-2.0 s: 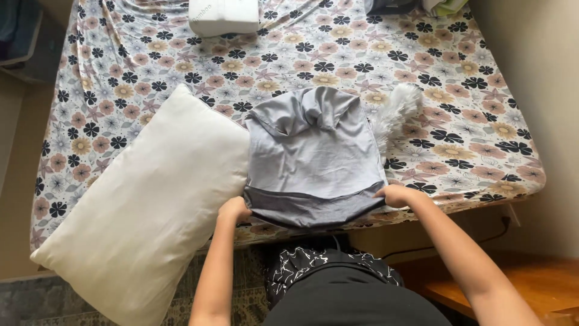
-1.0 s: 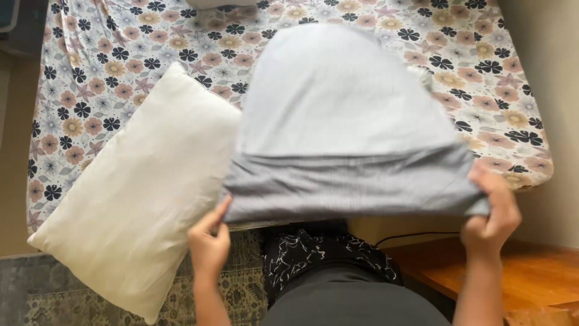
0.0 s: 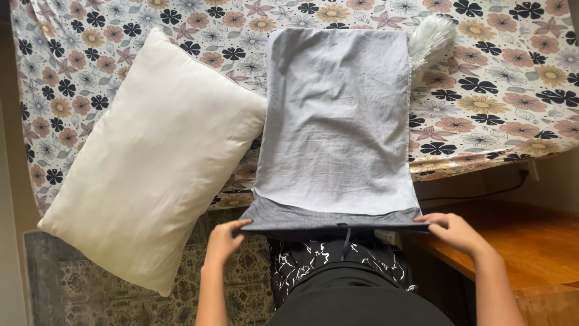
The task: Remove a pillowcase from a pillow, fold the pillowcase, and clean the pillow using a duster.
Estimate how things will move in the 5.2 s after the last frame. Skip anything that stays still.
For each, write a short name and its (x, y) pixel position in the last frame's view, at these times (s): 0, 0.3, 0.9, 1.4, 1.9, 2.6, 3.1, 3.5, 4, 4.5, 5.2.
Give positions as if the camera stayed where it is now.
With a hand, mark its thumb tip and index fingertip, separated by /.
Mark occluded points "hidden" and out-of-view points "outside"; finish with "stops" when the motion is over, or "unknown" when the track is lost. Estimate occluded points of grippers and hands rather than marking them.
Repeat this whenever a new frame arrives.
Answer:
gray pillowcase: (337, 134) (332, 129) (330, 92) (339, 98) (345, 92) (358, 83) (353, 85) (351, 81) (348, 82) (345, 79) (346, 103)
left hand: (244, 239)/(250, 221) (233, 202)/(238, 192) (236, 102)/(241, 94) (264, 62)/(268, 64) (299, 74)/(300, 70) (333, 99)/(329, 90) (319, 91)/(321, 89) (320, 83)/(320, 80) (295, 76)/(296, 81) (285, 70)/(286, 74) (280, 60)/(282, 64)
right hand: (432, 228)/(418, 222) (445, 205)/(427, 198) (456, 121)/(440, 119) (429, 80)/(428, 78) (378, 83)/(398, 63) (351, 93)/(347, 95) (342, 94)/(334, 97) (335, 95)/(327, 96) (347, 95)/(341, 96) (325, 101)/(324, 96) (325, 137)/(336, 126)

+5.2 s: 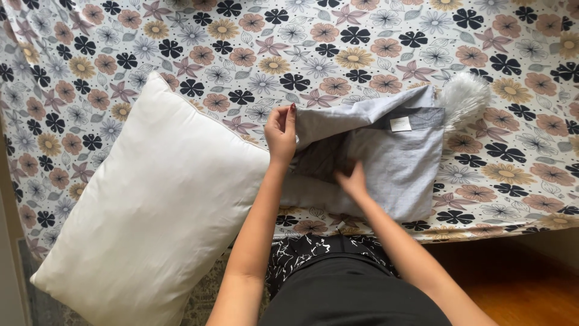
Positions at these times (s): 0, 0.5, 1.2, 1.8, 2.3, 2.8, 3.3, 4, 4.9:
gray pillowcase: (366, 149) (365, 148) (361, 171) (363, 181) (362, 176) (370, 181) (382, 181) (403, 164) (482, 242)
left hand: (293, 109)/(295, 111) (294, 96)/(295, 94) (332, 128)/(337, 123) (343, 145)/(350, 140) (323, 152)/(324, 135) (298, 166)/(294, 157) (326, 159)/(326, 145) (290, 209)/(292, 217) (290, 282)/(288, 289)
right hand: (337, 171)/(350, 158) (346, 174)/(339, 171) (352, 163)/(354, 152) (352, 155)/(360, 147) (357, 156)/(366, 147) (432, 164)/(441, 158) (450, 213)/(461, 208) outside outside

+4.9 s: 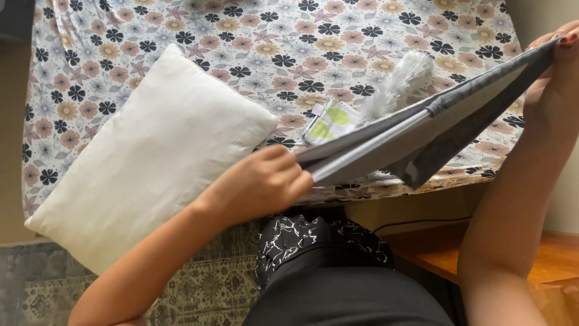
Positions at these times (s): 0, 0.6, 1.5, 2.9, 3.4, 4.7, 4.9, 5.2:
gray pillowcase: (425, 131) (353, 125) (354, 105) (319, 161) (318, 140) (324, 136) (324, 138) (323, 142)
left hand: (296, 179)/(295, 181) (253, 133)/(235, 124) (242, 109)/(233, 104) (262, 239)/(263, 233) (262, 185)/(261, 179) (289, 134)/(277, 135) (284, 145)/(275, 142) (273, 154)/(272, 160)
right hand: (563, 42)/(554, 59) (487, 64)/(504, 70) (503, 31)/(506, 35) (387, 225)/(388, 225) (398, 174)/(398, 174) (369, 122)/(372, 124) stops

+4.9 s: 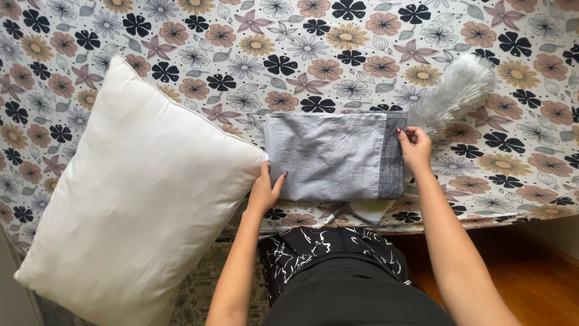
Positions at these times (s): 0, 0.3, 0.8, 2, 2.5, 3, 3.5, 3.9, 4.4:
gray pillowcase: (335, 156) (333, 159) (331, 167) (326, 178) (307, 98) (304, 128) (306, 144) (303, 118) (309, 149)
left hand: (282, 175)/(271, 166) (269, 181)/(268, 184) (275, 199)/(266, 199) (271, 207)/(272, 201) (200, 109)/(189, 109) (269, 187)/(265, 190) (267, 202)/(269, 195) (254, 126)/(252, 118) (271, 198)/(276, 195)
right hand: (399, 131)/(403, 129) (399, 131)/(403, 130) (312, 131)/(317, 114) (312, 154)/(309, 139) (415, 20)/(417, 6) (364, 177)/(355, 162) (362, 194)/(359, 185) (353, 120)/(354, 112) (371, 199)/(359, 188)

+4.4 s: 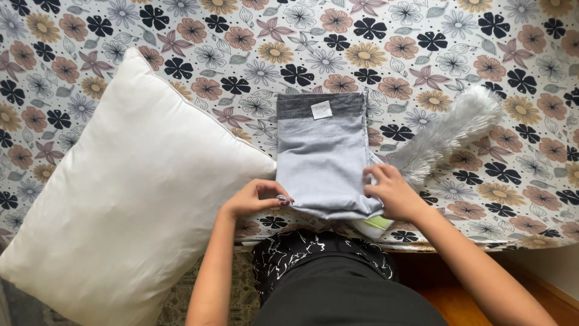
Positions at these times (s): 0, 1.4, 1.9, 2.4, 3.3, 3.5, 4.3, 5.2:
gray pillowcase: (324, 156) (323, 148) (321, 146) (326, 137) (319, 123) (321, 121) stops
left hand: (283, 202)/(288, 199) (307, 214)/(314, 176) (299, 216)/(304, 180) (289, 169)/(290, 160) (288, 128)/(285, 124) (284, 128)/(285, 123) (276, 117)/(277, 111) (282, 120)/(270, 111)
right hand: (380, 210)/(369, 198) (360, 218)/(344, 187) (362, 186)/(358, 181) (378, 148)/(375, 138) (351, 124)/(352, 110) (354, 125)/(356, 110) (355, 127)/(353, 136) (351, 134)/(361, 150)

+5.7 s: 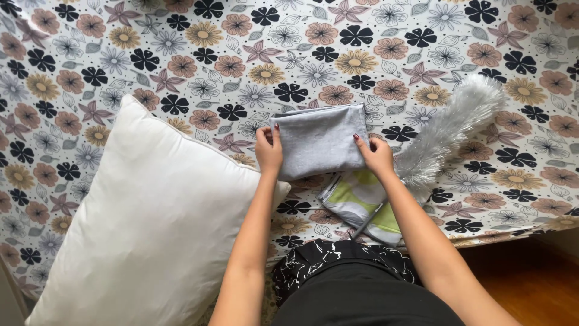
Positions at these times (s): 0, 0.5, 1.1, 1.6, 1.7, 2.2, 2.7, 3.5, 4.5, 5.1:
gray pillowcase: (319, 142) (322, 137) (318, 139) (317, 126) (319, 130) (328, 158) (400, 222) (364, 194) stops
fluffy gray duster: (441, 138) (441, 138) (441, 138) (441, 138) (435, 136) (453, 136) (459, 151) stops
left hand: (277, 127)/(271, 130) (278, 130)/(266, 125) (306, 156)/(297, 134) (288, 135)/(276, 133) (294, 138)/(289, 134) (310, 161)/(310, 152) (372, 229)/(374, 207) (332, 179)/(328, 168) (324, 174)/(322, 165) (357, 190)/(367, 162)
right hand: (358, 140)/(365, 149) (363, 135)/(373, 134) (330, 163)/(333, 140) (365, 206)/(375, 202) (357, 202)/(368, 200) (418, 211)/(426, 210) (451, 234)/(421, 208) (397, 211)/(394, 204) (393, 209)/(390, 203) (359, 200)/(373, 179)

